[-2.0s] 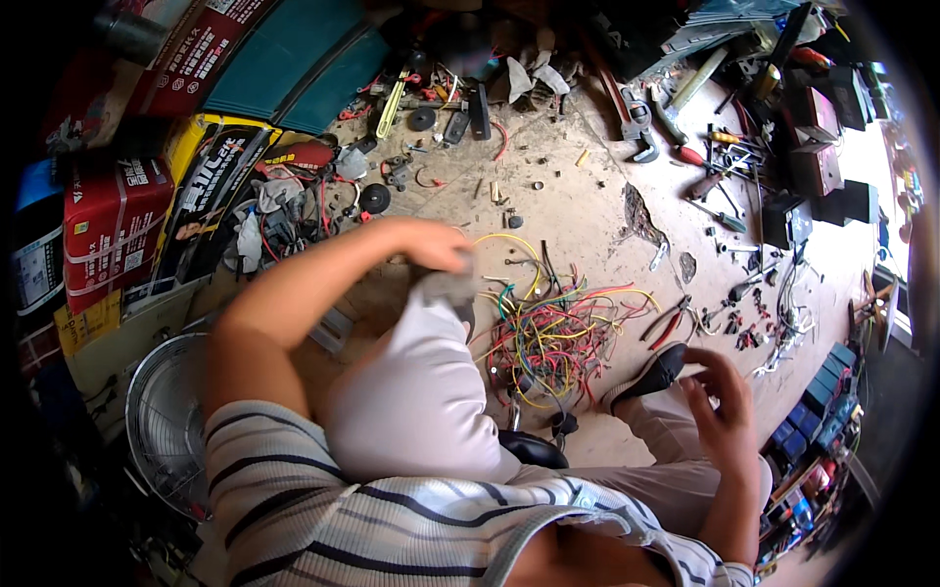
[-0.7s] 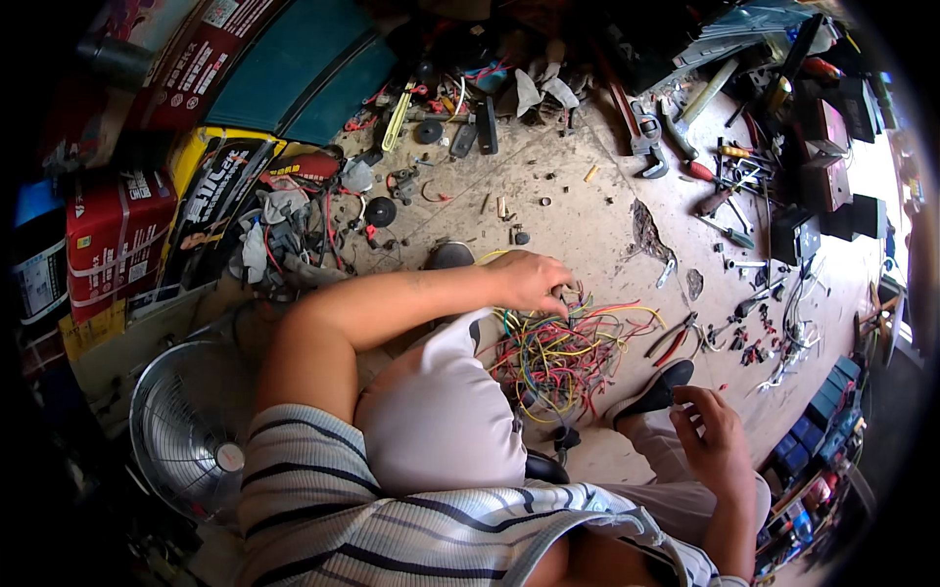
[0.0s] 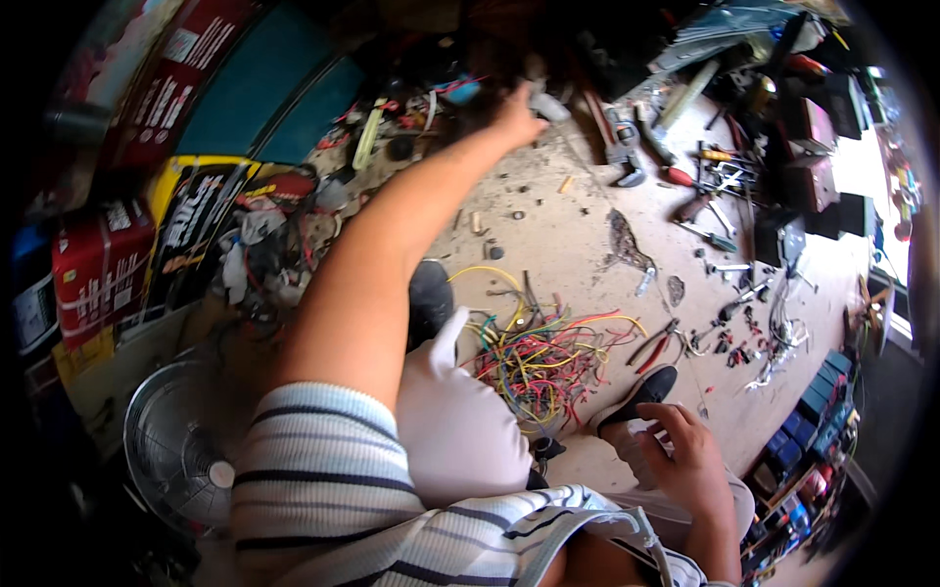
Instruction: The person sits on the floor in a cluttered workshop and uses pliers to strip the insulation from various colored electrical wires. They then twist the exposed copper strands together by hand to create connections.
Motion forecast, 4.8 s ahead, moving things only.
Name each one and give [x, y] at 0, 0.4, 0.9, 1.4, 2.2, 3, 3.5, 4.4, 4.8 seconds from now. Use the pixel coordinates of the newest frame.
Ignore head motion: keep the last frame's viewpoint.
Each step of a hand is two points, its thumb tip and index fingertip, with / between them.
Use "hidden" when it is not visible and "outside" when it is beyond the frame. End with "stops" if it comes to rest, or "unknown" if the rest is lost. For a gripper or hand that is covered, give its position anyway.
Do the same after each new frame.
long yellow plastic strip: [369, 135] [369, 135] [348, 120] stops
white wire sleeve: [430, 110] [430, 110] [430, 110] [430, 110] [430, 110] [577, 240] [666, 330] [662, 315] [621, 337]
short yellow wire: hidden hidden hidden hidden hidden [575, 239] [657, 325] [656, 308] [620, 335]
gray work glove: [532, 81] [541, 109] stops
left hand: [545, 126]/[530, 85] [419, 128]/[416, 119] [371, 147]/[365, 125] [363, 157]/[362, 150] [406, 156]/[407, 150] [566, 275]/[570, 272] [575, 339]/[589, 342] [582, 283]/[596, 275] [568, 283]/[571, 274]
right hand: [644, 437]/[649, 414] [646, 438]/[653, 411] [649, 425]/[652, 403] [648, 426]/[651, 402] [651, 427]/[654, 404] [653, 421]/[657, 399] [694, 388]/[719, 352] [679, 384]/[671, 399] [644, 414]/[650, 420]

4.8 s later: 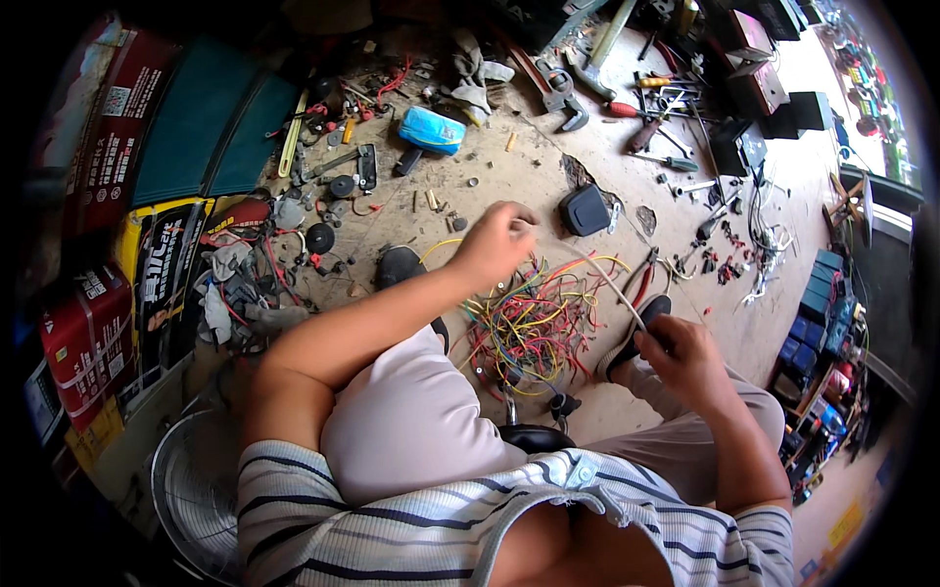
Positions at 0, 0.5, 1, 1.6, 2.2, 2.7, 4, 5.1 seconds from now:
blue packet: [432, 131] [432, 131] [432, 131] [432, 131] [432, 131] [432, 131] [432, 131] [441, 110]
black plastic cover: [585, 210] [585, 210] [585, 210] [585, 210] [585, 210] [585, 210] [610, 210] [384, 226]
white wire sleeve: [599, 270] [605, 318] [545, 289] [601, 301] [562, 325] hidden hidden hidden
short yellow wire: [599, 270] [604, 318] [571, 307] [625, 315] [586, 349] [656, 329] hidden hidden
left hand: [535, 233]/[536, 224] [568, 310]/[570, 304] [510, 283]/[514, 272] [546, 291]/[552, 283] [506, 295]/[526, 291] [339, 186]/[340, 182] [564, 251]/[599, 219] [465, 146]/[455, 102]
right hand: [645, 342]/[652, 347] [643, 345]/[648, 345] [656, 334]/[652, 318] [657, 313]/[646, 304] [606, 366]/[593, 360] [674, 389]/[670, 395] [717, 347]/[724, 319] [682, 373]/[684, 333]

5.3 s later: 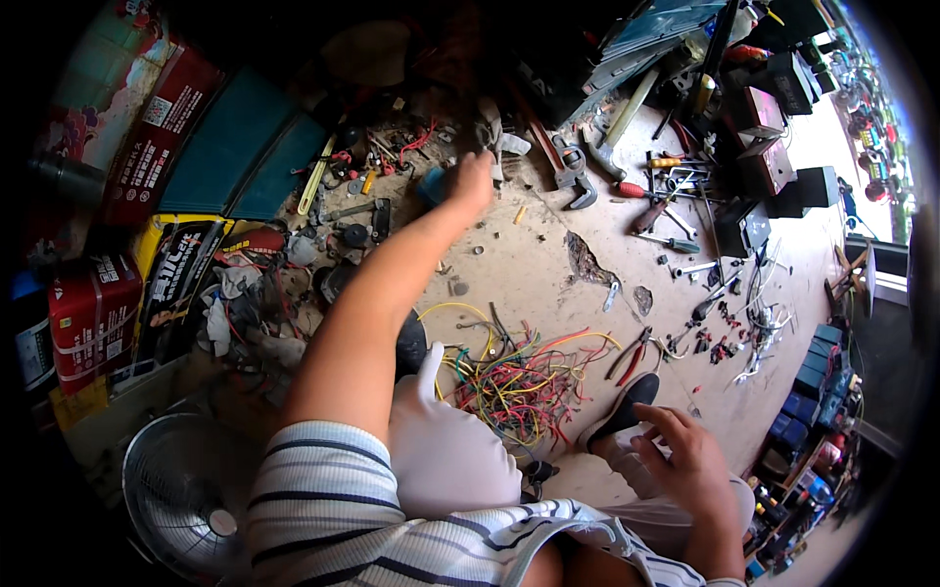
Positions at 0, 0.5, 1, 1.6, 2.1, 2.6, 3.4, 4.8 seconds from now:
blue packet: [435, 186] [435, 186] [435, 186] [464, 197] [458, 201] [393, 226] [296, 243] [296, 243]
gray work glove: [488, 132] [468, 134] [555, 300] [314, 235] stops
wooden wire brush: hidden hidden [501, 274] [535, 279] [520, 280] [551, 280] [595, 162] [595, 162]
left hand: [490, 179]/[488, 157] [446, 151]/[442, 147] [549, 275]/[552, 267] [480, 211]/[469, 187] [435, 216]/[473, 198] [394, 217]/[396, 209] [426, 153]/[421, 137] [391, 168]/[394, 162]
right hand: [639, 445]/[647, 413] [642, 450]/[648, 417] [638, 451]/[643, 420] [620, 405]/[617, 393] [530, 294]/[528, 289] [536, 290]/[533, 283] [542, 260]/[538, 234] [485, 348]/[485, 334]

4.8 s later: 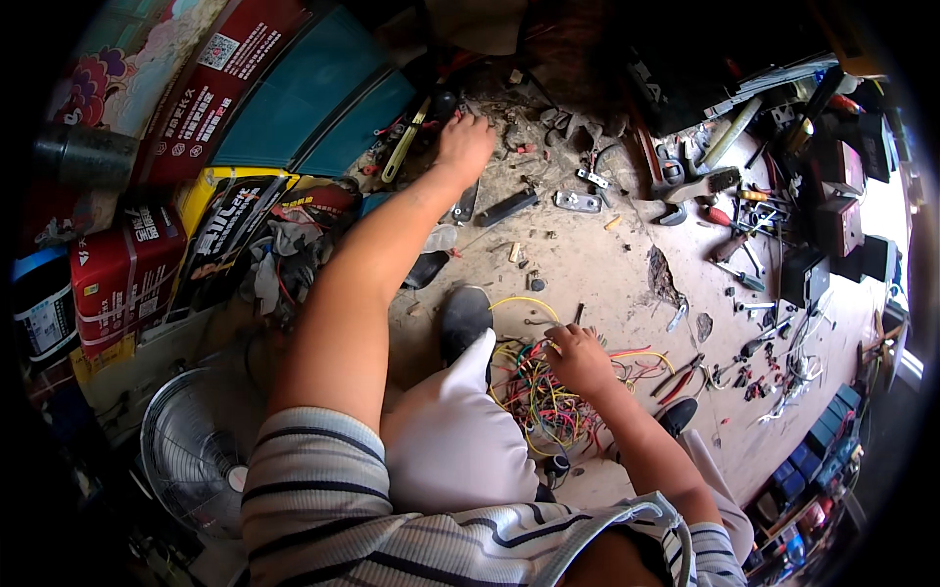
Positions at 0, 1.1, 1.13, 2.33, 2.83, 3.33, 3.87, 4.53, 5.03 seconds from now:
thick black cable: hidden hidden hidden [527, 85] [527, 137] [515, 198] [468, 258] [496, 283] [499, 269]
left hand: [482, 144]/[485, 138] [542, 146]/[525, 116] [547, 153]/[532, 123] [529, 110]/[544, 99] [543, 189]/[533, 171] [553, 330]/[549, 312] [433, 188]/[453, 192] [522, 198]/[510, 168] [525, 168]/[525, 166]
right hand: [551, 350]/[553, 335] [535, 348]/[540, 341] [535, 348]/[541, 341] [535, 355]/[539, 351] [539, 345]/[540, 344] [553, 266]/[550, 260] [524, 302]/[520, 289] [528, 322]/[521, 316] [522, 314]/[520, 304]

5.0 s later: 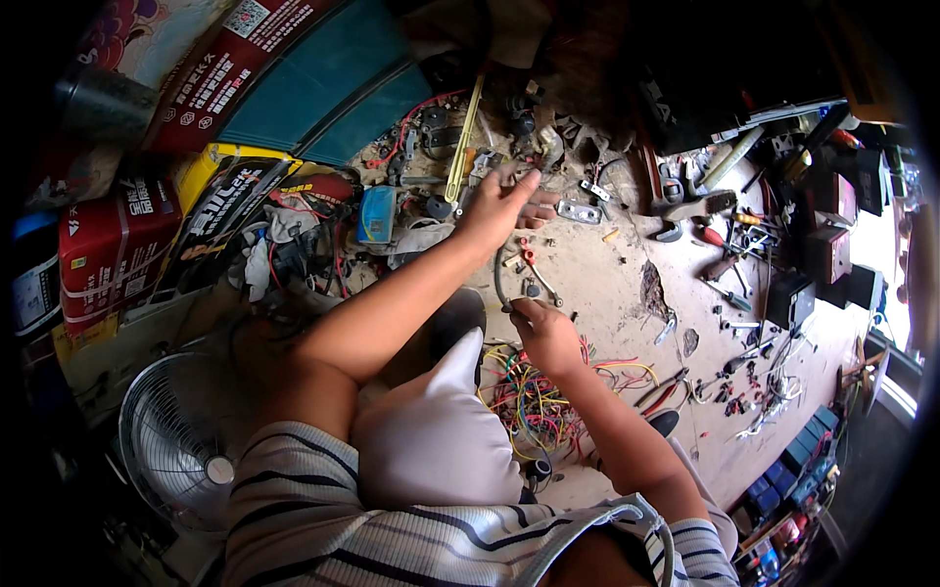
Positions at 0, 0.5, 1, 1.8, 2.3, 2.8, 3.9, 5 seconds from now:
thick black cable: [498, 271] [568, 177] [646, 91] hidden hidden hidden hidden hidden
red wire with ring terminal: [414, 116] [416, 109] [427, 110] [500, 223] [521, 271] [520, 267] [556, 274] [597, 227]
short dark red wire: hidden hidden hidden [435, 111] [438, 112] [432, 174] hidden [562, 272]
left hand: [537, 174]/[534, 172] [418, 142]/[404, 132] [432, 149]/[432, 143] [488, 182]/[489, 162] [438, 149]/[424, 146] [470, 199]/[460, 202] [442, 103]/[425, 114] [550, 278]/[546, 270]
right hand: [518, 318]/[516, 308] [565, 263]/[563, 246] [636, 114]/[659, 79] [535, 256]/[541, 244] [519, 313]/[522, 301] [524, 294]/[524, 287] [548, 311]/[541, 323] [578, 254]/[563, 253]

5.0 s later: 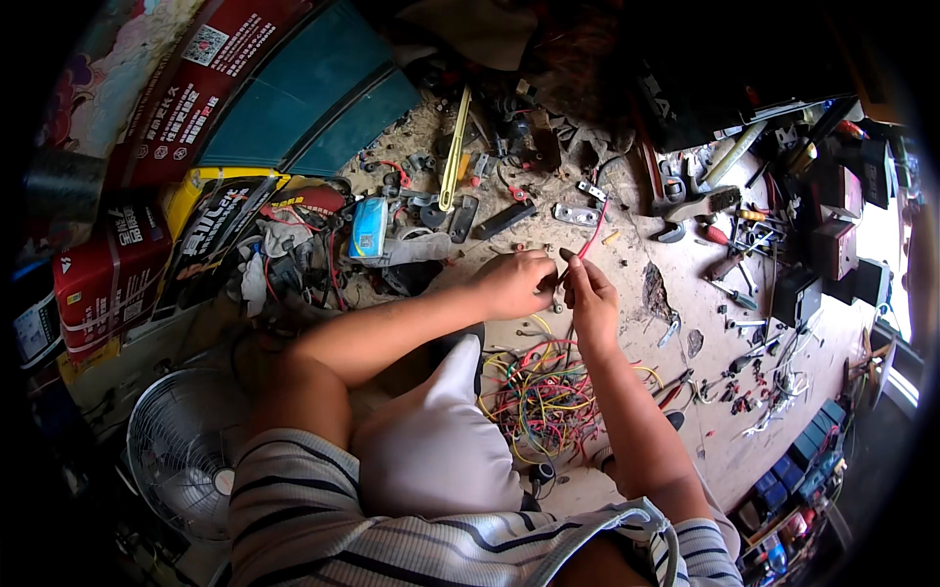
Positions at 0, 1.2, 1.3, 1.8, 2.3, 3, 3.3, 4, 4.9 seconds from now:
long yellow plastic strip: [455, 150] [425, 111] [417, 120] [414, 128] stops
red wire with ring terminal: [590, 239] [578, 270] [577, 270] [561, 282] [556, 285] [564, 290] [570, 308] [561, 372] hidden
short dark red wire: [558, 282] [554, 312] [552, 313] [543, 329] [539, 336] [543, 347] [547, 368] hidden hidden
short cable with red caps: [514, 189] [514, 189] [514, 189] [514, 189] [514, 189] [511, 152] [453, 253] [372, 338] [372, 338]
left hand: [547, 286]/[543, 277] [431, 127]/[440, 121] [422, 138]/[425, 135] [438, 177]/[425, 174] [503, 185]/[506, 174] [513, 157]/[502, 154] [454, 241]/[454, 247] [389, 281]/[377, 287] [450, 231]/[443, 225]
right hand: [575, 261]/[560, 259] [561, 293]/[550, 298] [560, 297]/[549, 302] [547, 306]/[540, 319] [544, 314]/[536, 315] [551, 320]/[542, 323] [557, 337]/[551, 342] [561, 453]/[569, 428] [655, 548]/[664, 523]

